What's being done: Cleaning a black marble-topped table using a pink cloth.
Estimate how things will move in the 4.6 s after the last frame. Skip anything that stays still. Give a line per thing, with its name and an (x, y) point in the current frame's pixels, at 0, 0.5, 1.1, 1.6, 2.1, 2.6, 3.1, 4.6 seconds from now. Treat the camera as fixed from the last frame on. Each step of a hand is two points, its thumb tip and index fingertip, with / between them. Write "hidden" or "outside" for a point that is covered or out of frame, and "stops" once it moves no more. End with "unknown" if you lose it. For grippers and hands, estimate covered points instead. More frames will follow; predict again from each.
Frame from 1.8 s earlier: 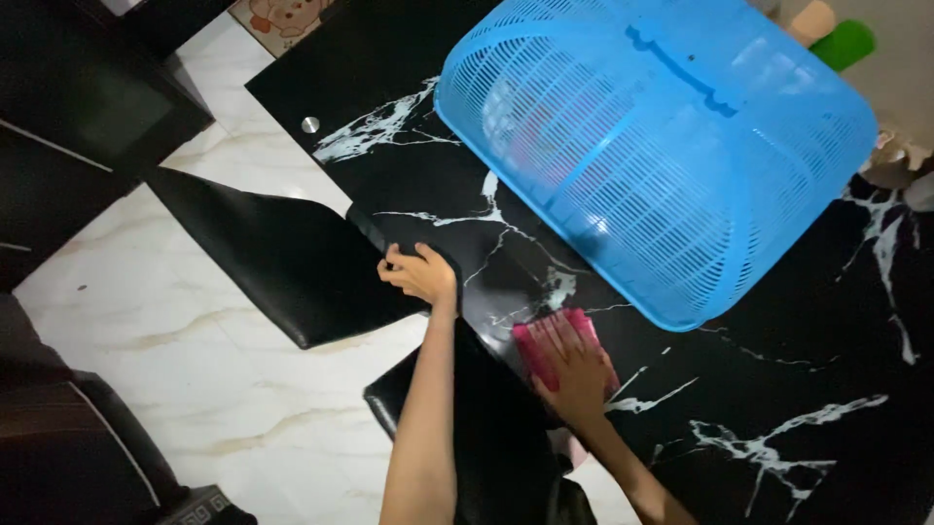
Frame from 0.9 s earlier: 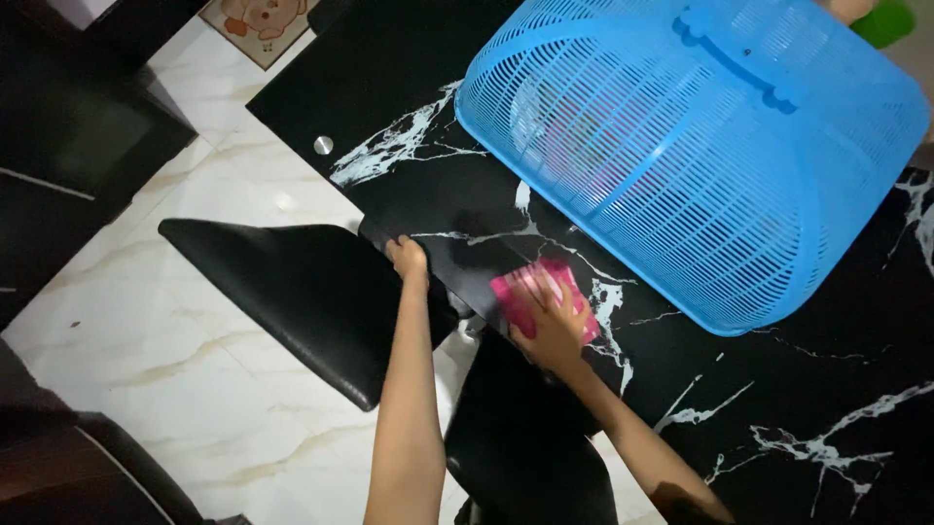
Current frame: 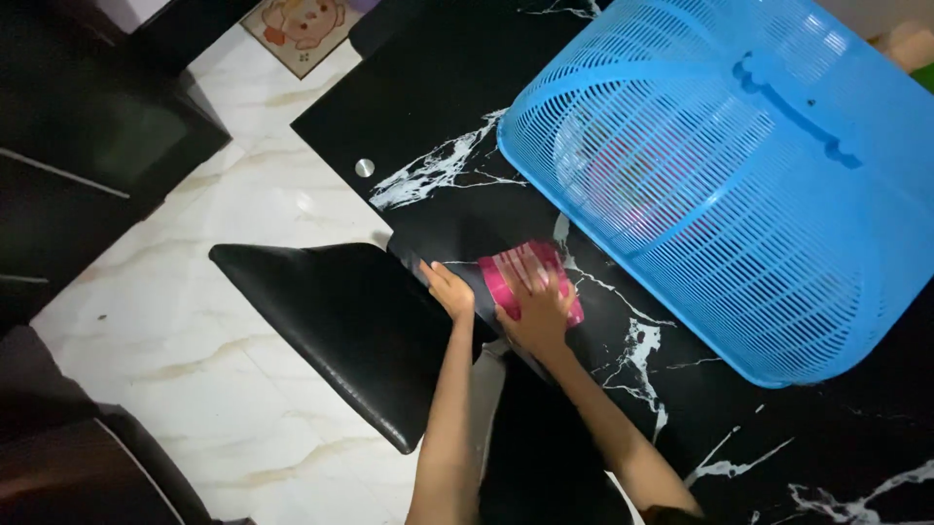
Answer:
pink checked cloth: (530, 287) (525, 279) (520, 279) (633, 348) (612, 317) (513, 257) (466, 204) (352, 109)
left hand: (434, 263)/(419, 255) (434, 259)/(420, 251) (444, 257)/(449, 260) (471, 294)/(472, 296) (469, 409)/(465, 404) (327, 406)/(331, 403) (291, 331)/(301, 323) (330, 165)/(328, 167)
right hand: (496, 312)/(505, 264) (489, 301)/(499, 253) (487, 299)/(501, 270) (596, 360)/(617, 320) (572, 330)/(590, 287) (480, 282)/(487, 233) (432, 227)/(443, 177) (325, 137)/(327, 82)

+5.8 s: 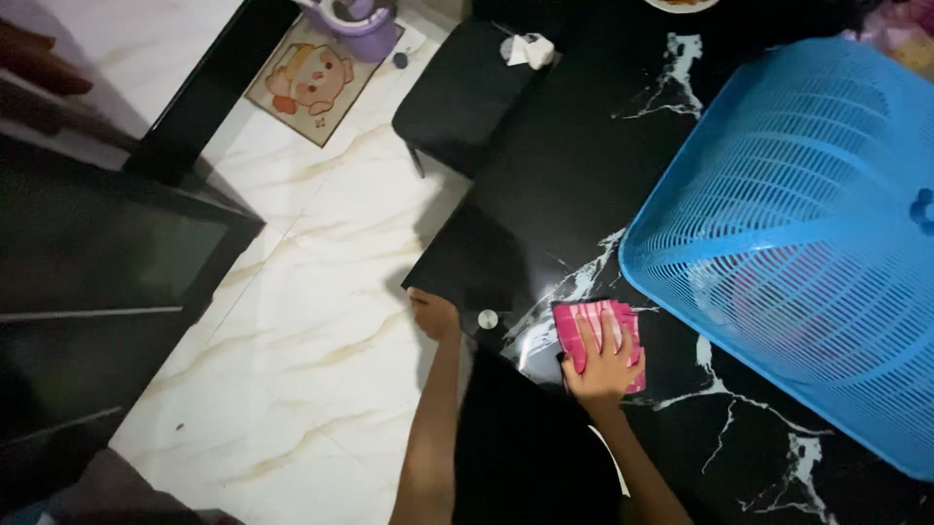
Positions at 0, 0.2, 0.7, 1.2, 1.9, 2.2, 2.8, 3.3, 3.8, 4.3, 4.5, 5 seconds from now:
pink checked cloth: (598, 346) (587, 342) (510, 291) (471, 266) (498, 292) (549, 285) (583, 200) (548, 246) (525, 261) (606, 156) (642, 125) (698, 76)
left hand: (410, 289)/(415, 295) (405, 288)/(415, 292) (409, 293)/(420, 295) (412, 291)/(422, 293) (416, 294)/(422, 299) (416, 301)/(426, 303) (411, 295)/(434, 311) (412, 295)/(429, 311) (411, 291)/(422, 299) (410, 293)/(425, 305) (411, 297)/(434, 316) (409, 299)/(424, 310)
right hand: (564, 355)/(580, 318) (551, 350)/(570, 314) (480, 317)/(485, 271) (446, 297)/(445, 253) (467, 313)/(488, 275) (516, 291)/(543, 256) (545, 216)/(573, 170) (513, 273)/(536, 225) (499, 296)/(498, 246) (568, 180)/(591, 132) (604, 142)/(633, 99) (659, 85)/(693, 40)

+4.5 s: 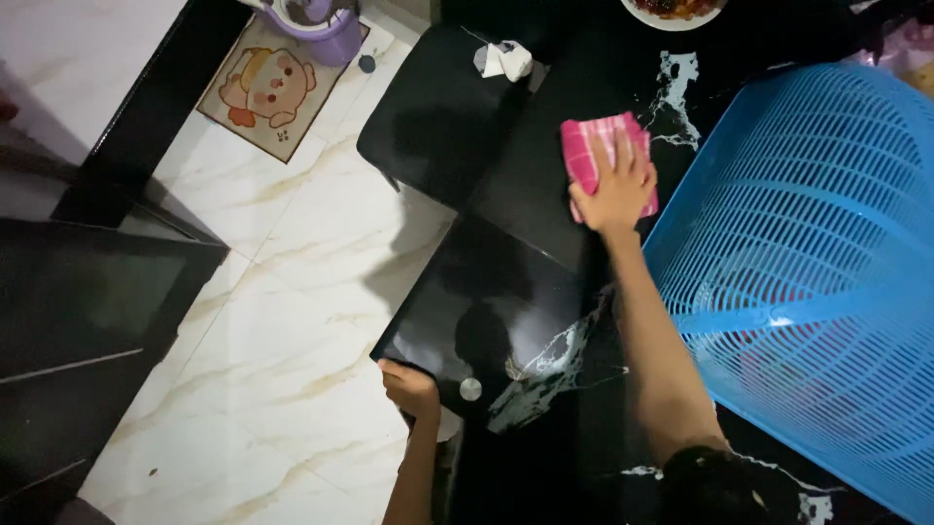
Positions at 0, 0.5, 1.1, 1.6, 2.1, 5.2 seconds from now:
pink checked cloth: (609, 166) (665, 108) (660, 99) (583, 102) (705, 83) (591, 343)
right hand: (570, 186)/(597, 139) (624, 119)/(657, 70) (615, 112)/(652, 63) (557, 142)/(558, 82) (658, 93)/(700, 46) (552, 371)/(570, 321)

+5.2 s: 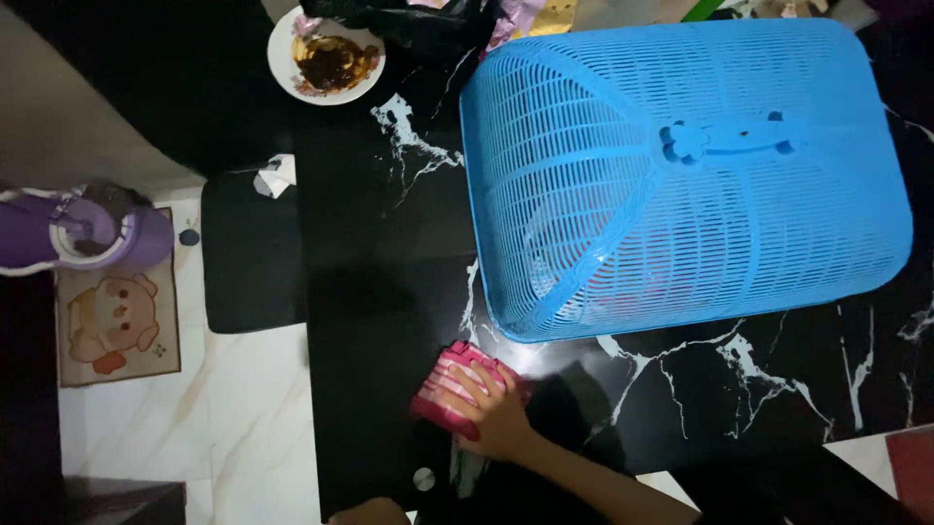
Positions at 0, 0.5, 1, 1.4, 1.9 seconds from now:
pink checked cloth: (468, 394) (429, 278) (422, 295) (418, 324) (396, 238)
right hand: (455, 440)/(436, 392) (410, 322)/(407, 268) (406, 338)/(395, 288) (403, 365)/(393, 314) (376, 272)/(369, 222)

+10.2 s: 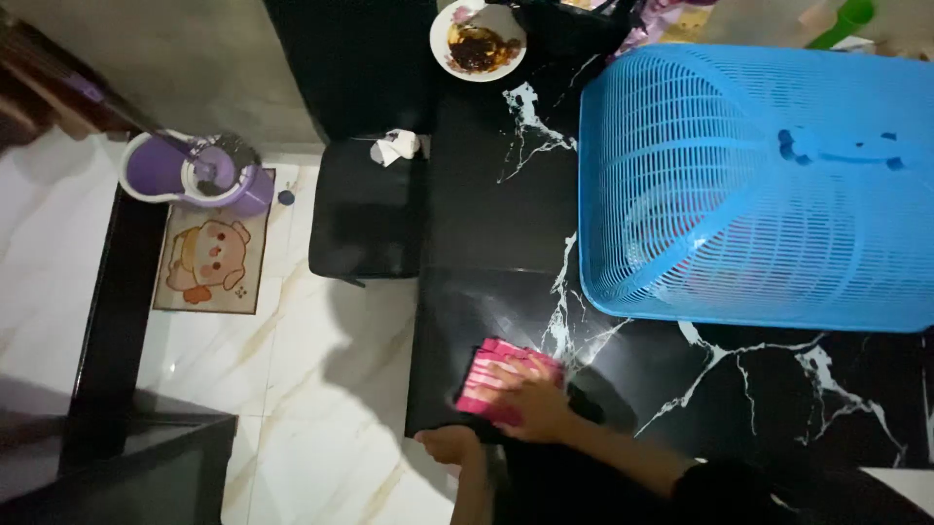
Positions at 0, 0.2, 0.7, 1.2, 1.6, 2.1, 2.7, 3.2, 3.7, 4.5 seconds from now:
pink checked cloth: (509, 384) (544, 391) (548, 387) (546, 384) (559, 363) (570, 316) (580, 279) (574, 249) (567, 196) (551, 149)
left hand: (416, 433)/(439, 436) (418, 436)/(443, 437) (422, 433)/(446, 440) (416, 431)/(436, 431) (415, 432)/(437, 429) (414, 436)/(429, 440) (417, 406)/(396, 414) (427, 406)/(429, 405) (435, 411)/(445, 409) (446, 407)/(447, 404)
right hand: (501, 428)/(478, 390) (533, 436)/(507, 396) (541, 437)/(517, 396) (543, 432)/(516, 391) (541, 401)/(529, 359) (539, 343)/(548, 301) (547, 303)/(559, 260) (542, 273)/(556, 229) (532, 218)/(549, 179) (519, 175)/(529, 129)

